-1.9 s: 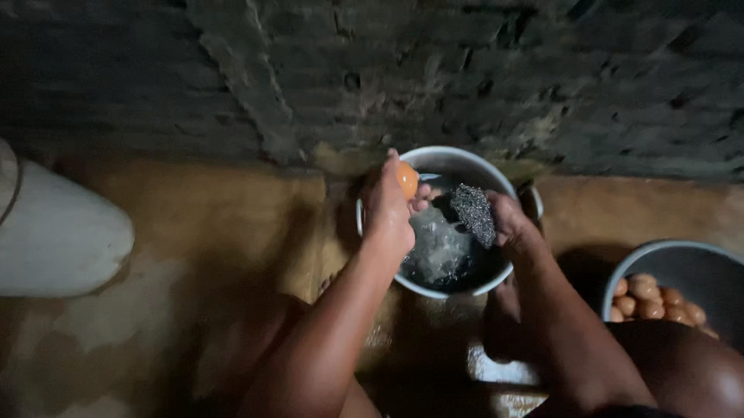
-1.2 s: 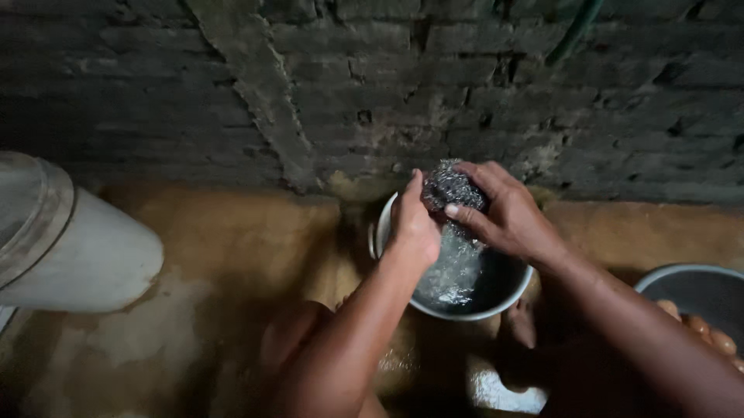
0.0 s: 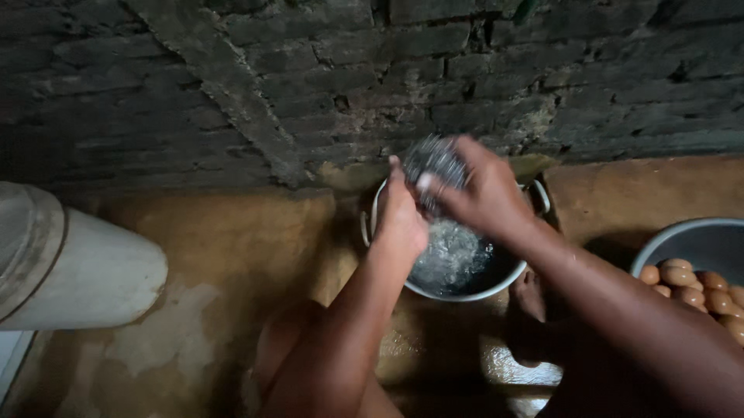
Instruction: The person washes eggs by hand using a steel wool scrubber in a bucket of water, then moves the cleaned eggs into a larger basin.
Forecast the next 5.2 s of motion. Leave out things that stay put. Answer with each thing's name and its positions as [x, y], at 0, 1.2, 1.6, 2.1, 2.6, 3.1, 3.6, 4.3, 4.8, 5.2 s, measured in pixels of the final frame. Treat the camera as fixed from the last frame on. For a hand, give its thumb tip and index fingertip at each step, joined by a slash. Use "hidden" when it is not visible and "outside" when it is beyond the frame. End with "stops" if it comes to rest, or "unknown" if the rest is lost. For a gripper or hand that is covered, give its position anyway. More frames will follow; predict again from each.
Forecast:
steel wool scrubber: [434, 170] [433, 172] [447, 159] [436, 166] [439, 174] [445, 165] [441, 171] [453, 166] [439, 182] [439, 178]
left hand: [397, 156]/[422, 170] [396, 152]/[418, 173] [405, 156]/[420, 175] [394, 154]/[416, 170] [396, 155]/[420, 175] [397, 149]/[420, 171] [398, 153]/[422, 174] [415, 172]/[424, 174] [390, 152]/[412, 169] [403, 152]/[425, 175]
right hand: [417, 182]/[436, 148] [424, 193]/[429, 150] [428, 174]/[442, 130] [426, 191]/[438, 150] [428, 196]/[435, 150] [430, 188]/[442, 141] [430, 195]/[438, 147] [442, 173]/[449, 142] [424, 214]/[440, 153] [428, 204]/[438, 145]

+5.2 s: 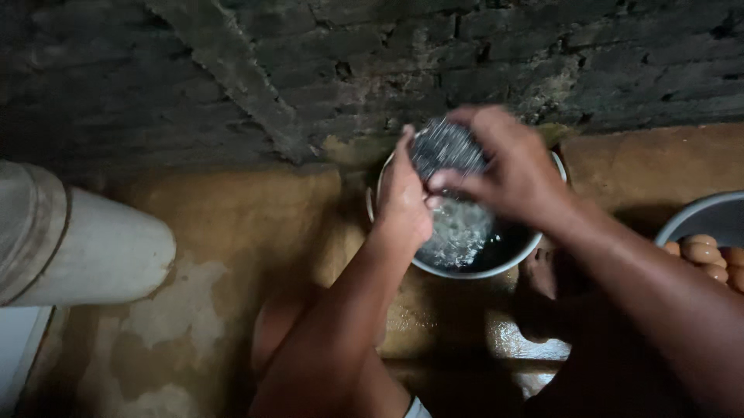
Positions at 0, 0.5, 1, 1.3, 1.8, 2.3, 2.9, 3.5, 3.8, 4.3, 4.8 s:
steel wool scrubber: [446, 152] [470, 129] [453, 145] [449, 152] [460, 138] [463, 139] [451, 152] [449, 151] [451, 153] [466, 129] [455, 154]
left hand: [408, 123]/[432, 148] [402, 131]/[439, 153] [397, 121]/[437, 147] [404, 120]/[437, 149] [406, 124]/[438, 147] [421, 138]/[440, 149] [413, 124]/[442, 144] [411, 123]/[444, 128] [413, 128]/[443, 143] [413, 134]/[442, 141] [407, 125]/[446, 138]
right hand: [434, 181]/[446, 114] [449, 145]/[472, 89] [439, 183]/[455, 114] [439, 185]/[467, 136] [442, 171]/[466, 104] [450, 168]/[462, 104] [442, 200]/[450, 117] [440, 207]/[450, 110] [443, 203]/[450, 109] [453, 145]/[467, 98] [441, 206]/[448, 113]

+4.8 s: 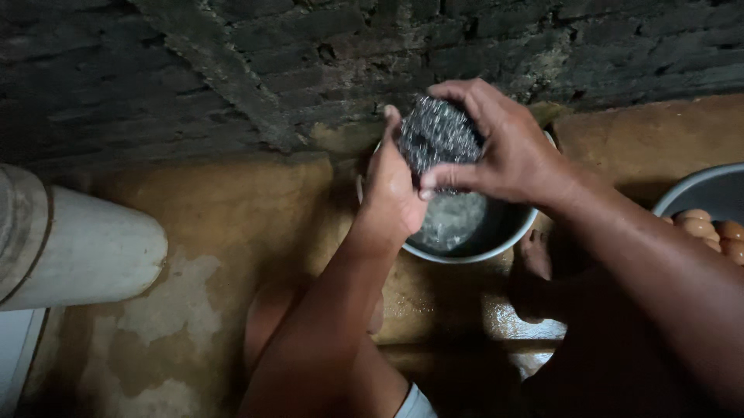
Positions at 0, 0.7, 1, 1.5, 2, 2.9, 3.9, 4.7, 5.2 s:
steel wool scrubber: [439, 136] [439, 134] [440, 131] [443, 129] [459, 116] [446, 113] stops
left hand: [390, 107]/[432, 119] [391, 102]/[435, 130] [387, 105]/[432, 131] [412, 119]/[435, 141] [404, 110]/[425, 127] [385, 119]/[405, 114] [385, 114]/[412, 106] [401, 125]/[422, 122] [414, 128]/[415, 124]
right hand: [427, 191]/[431, 92] [427, 170]/[434, 97] [431, 165]/[434, 98] [429, 177]/[437, 87] [443, 105]/[453, 89] [424, 118]/[442, 81] [429, 118]/[443, 92] [422, 163]/[436, 92] [429, 146]/[446, 89]

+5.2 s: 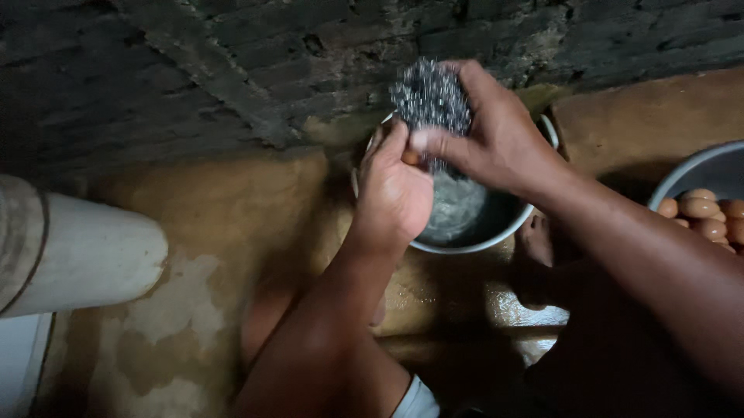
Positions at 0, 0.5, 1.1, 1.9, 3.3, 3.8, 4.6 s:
brown egg: [410, 156] hidden hidden [403, 144] [404, 148] [402, 138] [407, 136]
steel wool scrubber: [431, 106] [433, 111] [422, 124] [441, 102] [437, 110] [442, 101] [447, 100]
left hand: [401, 119]/[402, 115] [406, 123]/[408, 101] [397, 116]/[393, 127] [370, 108]/[396, 121] [390, 108]/[419, 126] [370, 98]/[414, 118] [384, 103]/[407, 127]
right hand: [415, 138]/[431, 77] [411, 152]/[428, 76] [404, 171]/[421, 83] [406, 118]/[431, 92] [418, 152]/[432, 69] [414, 123]/[429, 79] [428, 145]/[439, 65]

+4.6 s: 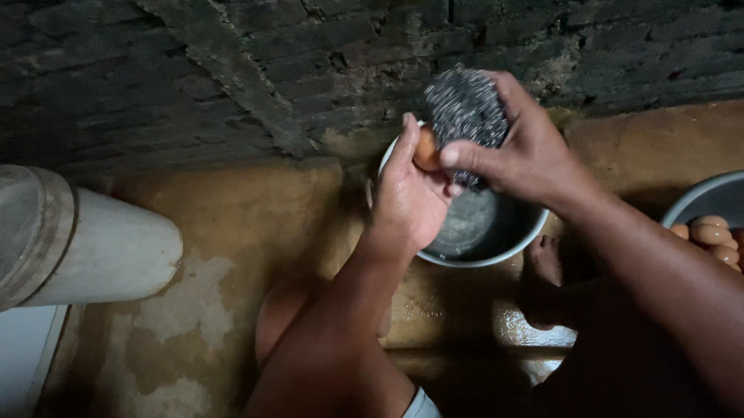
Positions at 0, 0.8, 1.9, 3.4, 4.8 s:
brown egg: [427, 149] [430, 166] [421, 168] [424, 161] [425, 174]
steel wool scrubber: [466, 116] [458, 125] [445, 138] [457, 120] [443, 141]
left hand: [407, 117]/[426, 140] [404, 124]/[439, 124] [399, 132]/[432, 121] [404, 128]/[437, 131] [406, 141]/[442, 147]
right hand: [447, 157]/[459, 85] [441, 143]/[456, 110] [436, 194]/[445, 98] [436, 141]/[456, 104] [431, 169]/[438, 114]

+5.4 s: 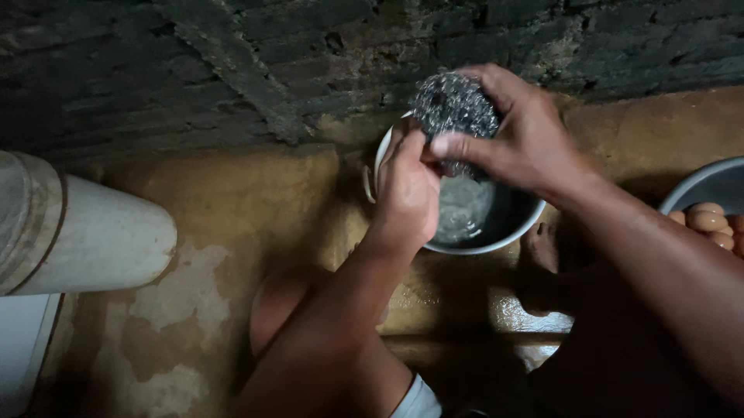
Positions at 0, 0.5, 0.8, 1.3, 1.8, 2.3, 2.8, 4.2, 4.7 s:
brown egg: [427, 152] [415, 137] [426, 135] [425, 152] [436, 146] [439, 146] [431, 141] [409, 134] [394, 111]
steel wool scrubber: [455, 115] [461, 108] [472, 98] [453, 115] [474, 94] [471, 100] [474, 101] [446, 118] [434, 135]
left hand: [420, 134]/[426, 125] [392, 111]/[431, 114] [394, 103]/[439, 114] [420, 129]/[432, 125] [424, 112]/[435, 121] [429, 117]/[440, 131] [428, 130]/[428, 134] [395, 98]/[419, 99] [371, 98]/[413, 106]
right hand: [434, 150]/[447, 83] [445, 150]/[453, 74] [449, 119]/[463, 78] [436, 143]/[447, 79] [452, 122]/[463, 69] [452, 109]/[463, 84] [457, 115]/[456, 80] [436, 138]/[441, 87] [419, 162]/[434, 110]

